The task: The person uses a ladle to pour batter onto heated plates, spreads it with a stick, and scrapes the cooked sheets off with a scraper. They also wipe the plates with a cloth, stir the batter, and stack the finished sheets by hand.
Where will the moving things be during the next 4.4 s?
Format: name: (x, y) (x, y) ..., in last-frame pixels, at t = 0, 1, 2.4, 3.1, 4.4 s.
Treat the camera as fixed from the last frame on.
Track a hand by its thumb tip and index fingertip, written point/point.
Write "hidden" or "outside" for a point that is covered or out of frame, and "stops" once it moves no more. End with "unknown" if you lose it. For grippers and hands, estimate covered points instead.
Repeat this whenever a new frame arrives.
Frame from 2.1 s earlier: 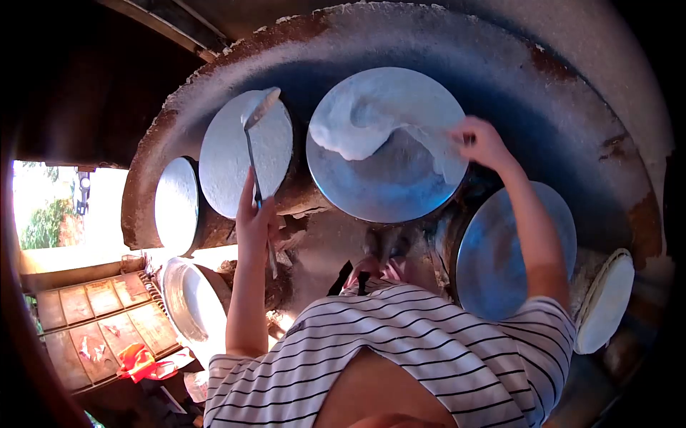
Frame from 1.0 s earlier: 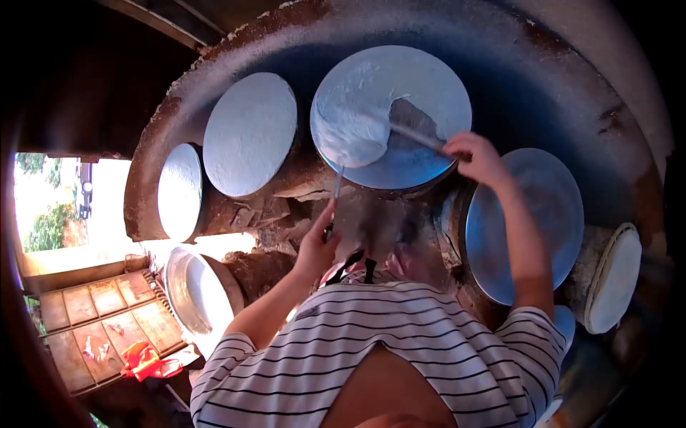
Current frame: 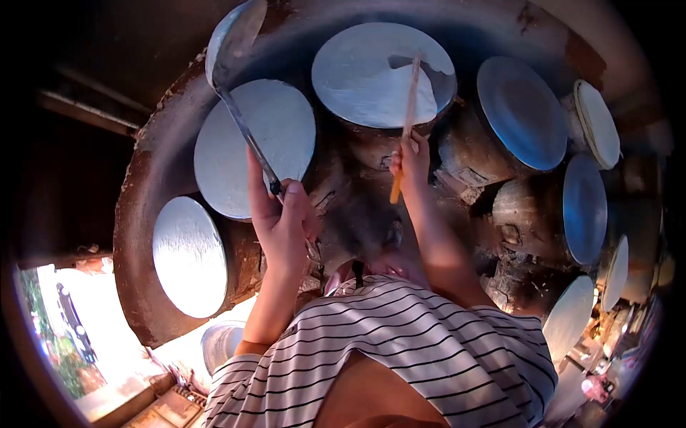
metal ladle: (247, 134) (378, 62) (393, 59) (400, 73) (574, 139)
long flat spreading stick: (407, 126) (443, 86) (436, 76) (432, 82) (565, 169)
left hand: (292, 186)/(251, 149) (404, 108)/(375, 72) (391, 56)/(395, 65) (389, 69)/(387, 83) (574, 136)/(573, 139)
right hand: (403, 137)/(408, 132) (460, 119)/(458, 115) (461, 101)/(453, 90) (457, 104)/(455, 89) (546, 195)/(552, 187)

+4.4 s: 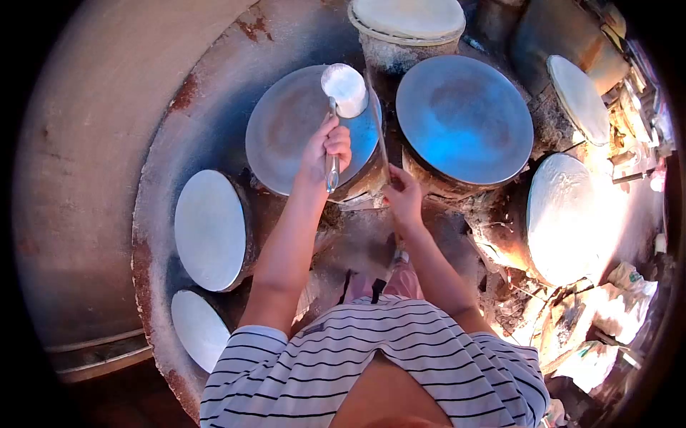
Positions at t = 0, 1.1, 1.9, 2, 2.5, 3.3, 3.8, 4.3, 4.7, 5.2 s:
metal ladle: (333, 120) (268, 110) (238, 146) (240, 148) (245, 150) (240, 160) (229, 186) (233, 181) (268, 211) (250, 211)
long flat spreading stick: (381, 134) (331, 110) (305, 111) (297, 113) (323, 96) (291, 129) (289, 105) (291, 131) (324, 140) (353, 147)
left hand: (332, 116)/(330, 123) (278, 119)/(270, 107) (253, 159)/(239, 143) (255, 158)/(240, 143) (266, 157)/(245, 147) (264, 164)/(239, 160) (251, 189)/(226, 186) (252, 182)/(227, 178) (291, 218)/(265, 212) (286, 241)/(253, 220)
right hand: (384, 187)/(387, 167) (354, 152)/(347, 137) (332, 144)/(322, 132) (332, 139)/(321, 129) (359, 111)/(347, 102) (340, 123)/(327, 122) (332, 96)/(320, 95) (337, 109)/(326, 111) (374, 112)/(359, 114) (395, 173)/(384, 161)

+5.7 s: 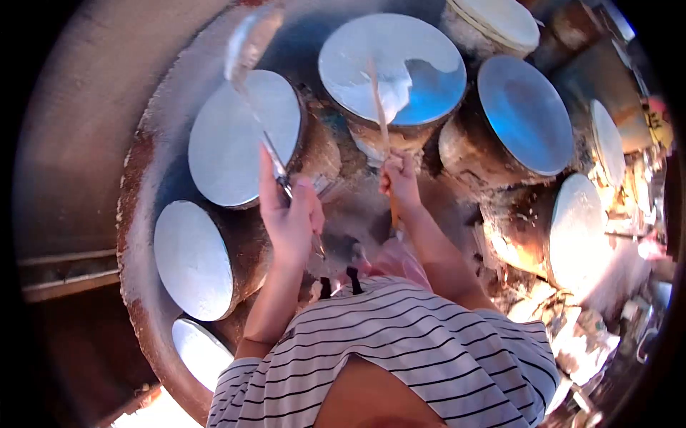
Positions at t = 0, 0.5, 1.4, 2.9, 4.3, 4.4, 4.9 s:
metal ladle: (264, 134) (274, 115) (411, 54) (402, 50) (261, 414) outside hidden
long flat spreading stick: (385, 139) (412, 137) (445, 127) (452, 68) (348, 240) (307, 291) (251, 340)
left hand: (300, 180)/(260, 146) (311, 163)/(272, 127) (431, 95)/(406, 59) (409, 52)/(403, 46) outside outside (308, 392)/(308, 386)
right hand: (385, 162)/(392, 150) (421, 174)/(422, 166) (470, 167)/(467, 162) (473, 101)/(469, 89) (415, 243)/(402, 238) (375, 283)/(355, 280) (300, 340)/(287, 328)

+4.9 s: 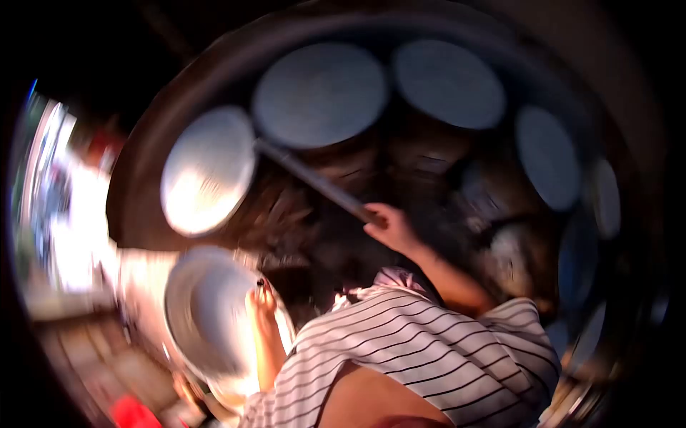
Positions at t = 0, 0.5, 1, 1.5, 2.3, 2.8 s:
long flat spreading stick: (319, 183) (552, 263) (534, 410) (533, 408) (539, 407) (543, 402)
round white cooked sheet: (557, 338) (557, 338) (557, 338) (536, 366) (540, 370) (530, 364)
left hand: (248, 288)/(255, 283) (441, 214)/(443, 205) (558, 282)/(557, 284) (562, 361)/(563, 364) (560, 370)/(560, 368) (560, 369)/(560, 367)
right hand: (366, 227)/(366, 208) (527, 289)/(525, 293) (521, 401)/(515, 408) (515, 398)/(510, 405) (522, 403)/(520, 406) (525, 406)/(525, 406)

